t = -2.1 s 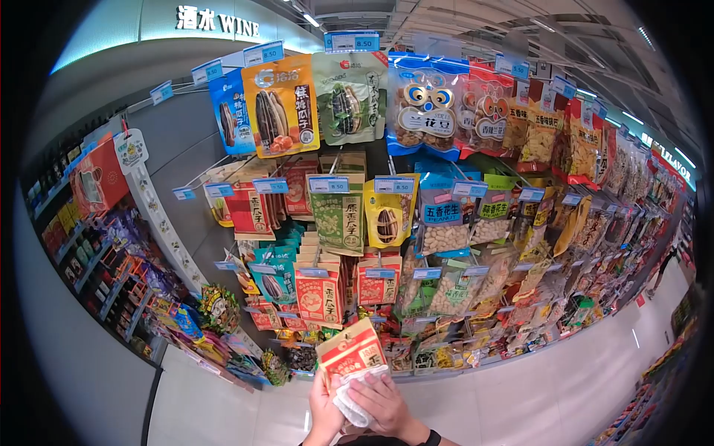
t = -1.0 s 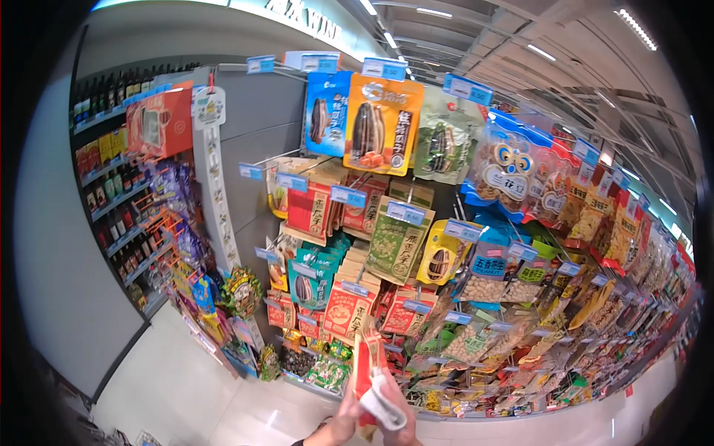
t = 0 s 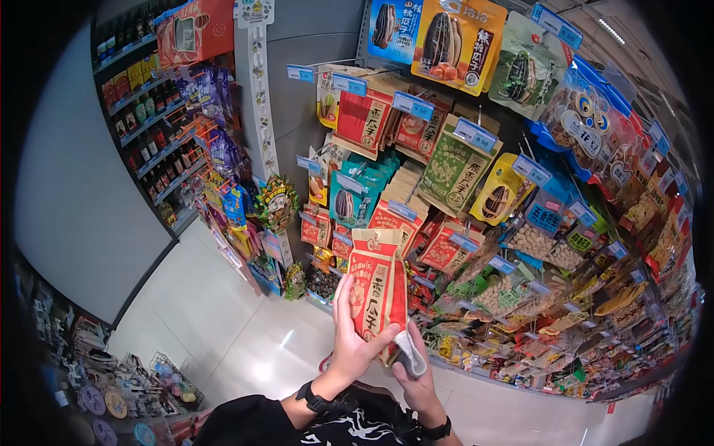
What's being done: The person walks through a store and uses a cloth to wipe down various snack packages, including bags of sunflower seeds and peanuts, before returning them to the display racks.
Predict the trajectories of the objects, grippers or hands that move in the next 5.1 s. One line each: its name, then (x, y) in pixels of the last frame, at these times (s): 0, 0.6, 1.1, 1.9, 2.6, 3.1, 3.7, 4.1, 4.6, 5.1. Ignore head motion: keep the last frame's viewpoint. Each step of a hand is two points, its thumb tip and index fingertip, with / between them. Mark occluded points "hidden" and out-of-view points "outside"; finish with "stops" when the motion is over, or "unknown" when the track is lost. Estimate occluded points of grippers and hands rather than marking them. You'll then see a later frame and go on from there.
white cleaning cloth: (411, 352) (429, 311) (435, 250) (431, 192) (423, 178) (437, 214) (405, 302) (468, 308) (468, 325) (402, 357)
red sunflower seed bag: (376, 292) (381, 274) (405, 219) (397, 169) (400, 146) (417, 134) stops
green sunflower seed bag: (457, 165) (457, 165) (457, 165) (457, 165) (457, 165) (457, 165) (450, 174) (440, 222) (456, 273) (417, 286)
left hand: (396, 328)/(353, 278) (368, 280)/(359, 265) (395, 213)/(385, 189) (415, 161)/(405, 124) (427, 151)/(426, 118) (433, 150)/(434, 131) (431, 180)/(435, 175) (416, 221)/(426, 217) (438, 301)/(440, 282) (402, 320)/(398, 302)
right hand: (388, 367)/(409, 324) (402, 321)/(420, 282) (409, 242)/(421, 230) (409, 185)/(424, 173) (405, 171)/(424, 164) (435, 210)/(450, 212) (407, 295)/(421, 300) (480, 309)/(488, 308) (458, 342)/(478, 314) (398, 372)/(401, 349)

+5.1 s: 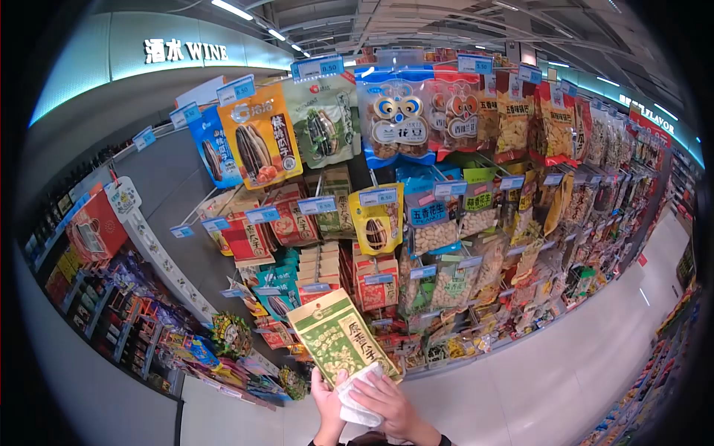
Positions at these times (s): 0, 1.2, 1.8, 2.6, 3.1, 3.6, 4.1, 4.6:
white cleaning cloth: (361, 398) (370, 353) (393, 302) hidden hidden hidden hidden (369, 270)
green sunflower seed bag: (341, 343) (343, 322) (389, 311) (377, 280) (375, 259) (355, 243) (345, 226) (336, 214)
left hand: (347, 373)/(337, 362) (319, 333)/(357, 311) (373, 331)/(382, 296) (363, 285)/(329, 266) (332, 233)/(308, 212) (320, 229)/(301, 202) (336, 246)/(321, 223) (355, 262)/(343, 242)
right hand: (368, 409)/(355, 394) (368, 361)/(357, 334) (376, 314)/(376, 281) (381, 326)/(387, 298) (384, 288)/(390, 271) (364, 278)/(369, 259) (335, 258)/(340, 244) (358, 279)/(356, 264)

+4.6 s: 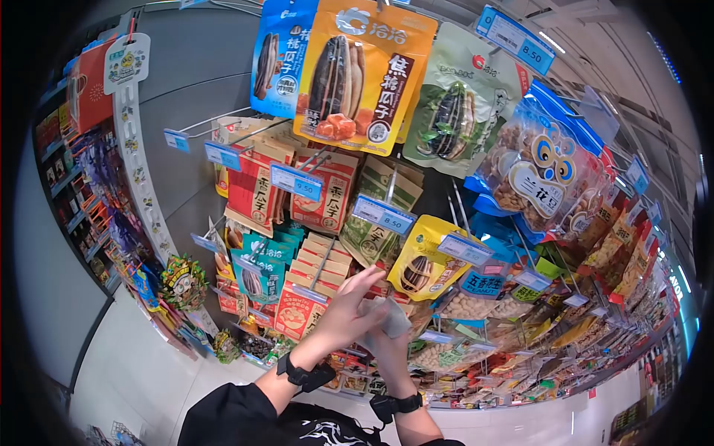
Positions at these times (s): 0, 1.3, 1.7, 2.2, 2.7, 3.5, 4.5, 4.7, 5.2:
white cleaning cloth: (389, 318) (415, 420) outside outside outside (441, 440) (496, 409) (511, 408) (453, 411)
yellow sunflower seed bag: (428, 260) (445, 375) outside outside (414, 441) (420, 411) (469, 404) (474, 407) (447, 377)
left hand: (385, 308)/(382, 273) (407, 395)/(410, 387) outside/(402, 443) (355, 442)/(371, 438) (407, 443)/(411, 420) (410, 396)/(445, 392) (470, 425)/(458, 375) (465, 416)/(457, 385) (440, 393)/(439, 384)
right hand: (371, 322)/(377, 301) (403, 437)/(421, 412) outside/(456, 438) outside outside outside/(440, 431) (478, 412)/(478, 398) (497, 403)/(497, 391) (448, 416)/(458, 399)

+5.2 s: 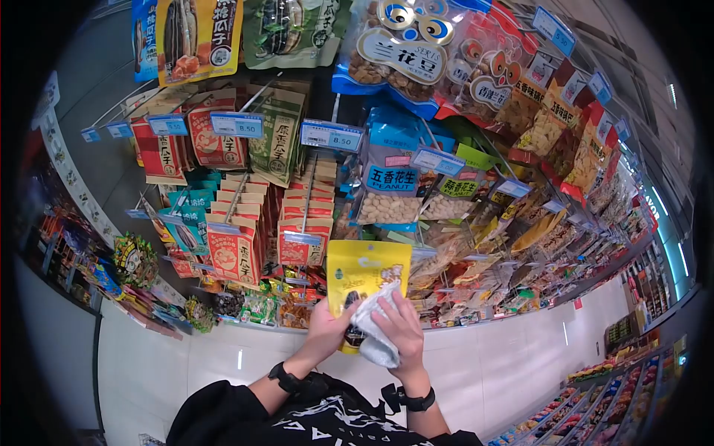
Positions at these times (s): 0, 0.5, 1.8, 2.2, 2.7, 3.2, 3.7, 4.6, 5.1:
white cleaning cloth: (377, 327) (403, 296) (361, 201) (344, 187) (349, 278) (358, 313) (367, 309) (393, 327) (400, 329)
yellow sunflower seed bag: (366, 288) (363, 258) (329, 155) (324, 146) (333, 135) stops
left hand: (359, 306)/(360, 296) (349, 260)/(329, 230) (344, 201)/(330, 160) (323, 237)/(307, 198) (328, 277)/(325, 264) (346, 304)/(345, 291) (347, 288)/(349, 280) (390, 313)/(394, 300) (395, 326)/(394, 314)
right hand: (374, 333)/(377, 311) (365, 303)/(377, 272) (330, 197)/(347, 174) (331, 180)/(338, 168) (365, 271)/(356, 258) (373, 317)/(379, 300) (388, 338)/(396, 328) (399, 320)/(412, 303) (400, 324)/(414, 317)

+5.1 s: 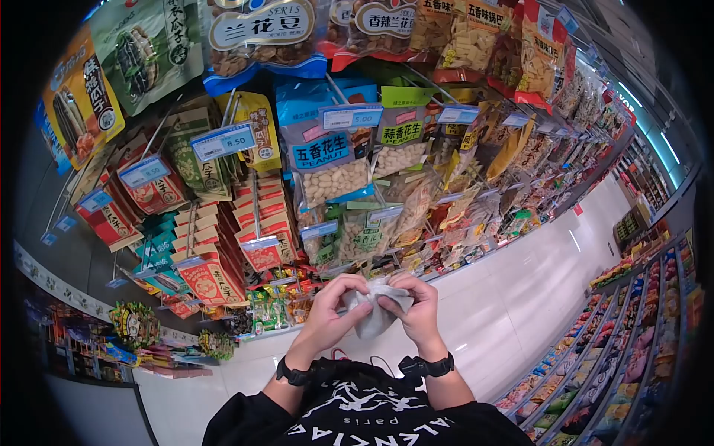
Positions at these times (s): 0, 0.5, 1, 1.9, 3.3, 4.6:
white cleaning cloth: (377, 308) (385, 312) (383, 304) (387, 306) (408, 288) (403, 288)
blue peanut bag: (326, 153) (326, 153) (326, 153) (326, 153) (332, 157) (424, 254)
left hand: (369, 307)/(365, 295) (363, 308)/(359, 307) (359, 293)/(356, 294) (378, 312)/(366, 310) (334, 203)/(322, 199) (392, 337)/(381, 329)
right hand: (376, 302)/(389, 291) (387, 298)/(399, 290) (410, 292)/(414, 287) (407, 282)/(418, 273) (420, 285)/(420, 272) (401, 311)/(398, 287)

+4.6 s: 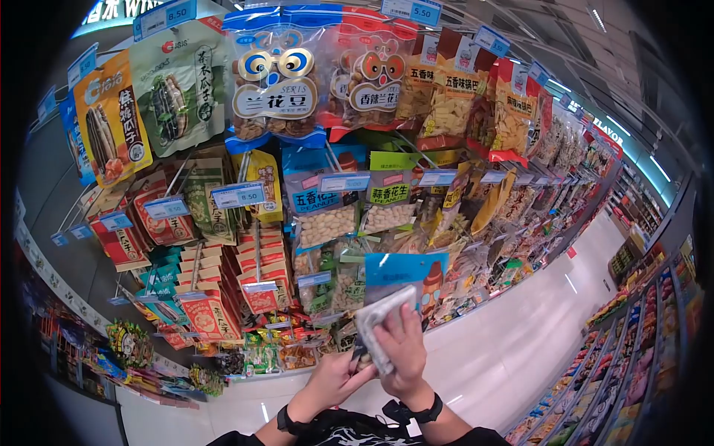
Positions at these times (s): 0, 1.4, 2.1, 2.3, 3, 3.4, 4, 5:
white cleaning cloth: (383, 326) (358, 329) (330, 334) (328, 320) hidden hidden hidden hidden
blue peanut bag: (402, 299) (321, 309) (328, 308) (304, 306) (326, 271) (351, 256) (372, 213) (355, 212)
left hand: (375, 370)/(365, 364) (289, 343)/(335, 327) (317, 353)/(334, 335) (293, 343)/(317, 334) (342, 317)/(303, 275) (345, 300)/(320, 274) (367, 247)/(350, 213) (368, 224)/(354, 195)
right hand: (381, 346)/(378, 324) (365, 354)/(356, 326) (342, 357)/(331, 333) (342, 346)/(325, 324) (350, 306)/(349, 283) (380, 270)/(376, 257) (382, 232)/(379, 217) (363, 231)/(364, 217)

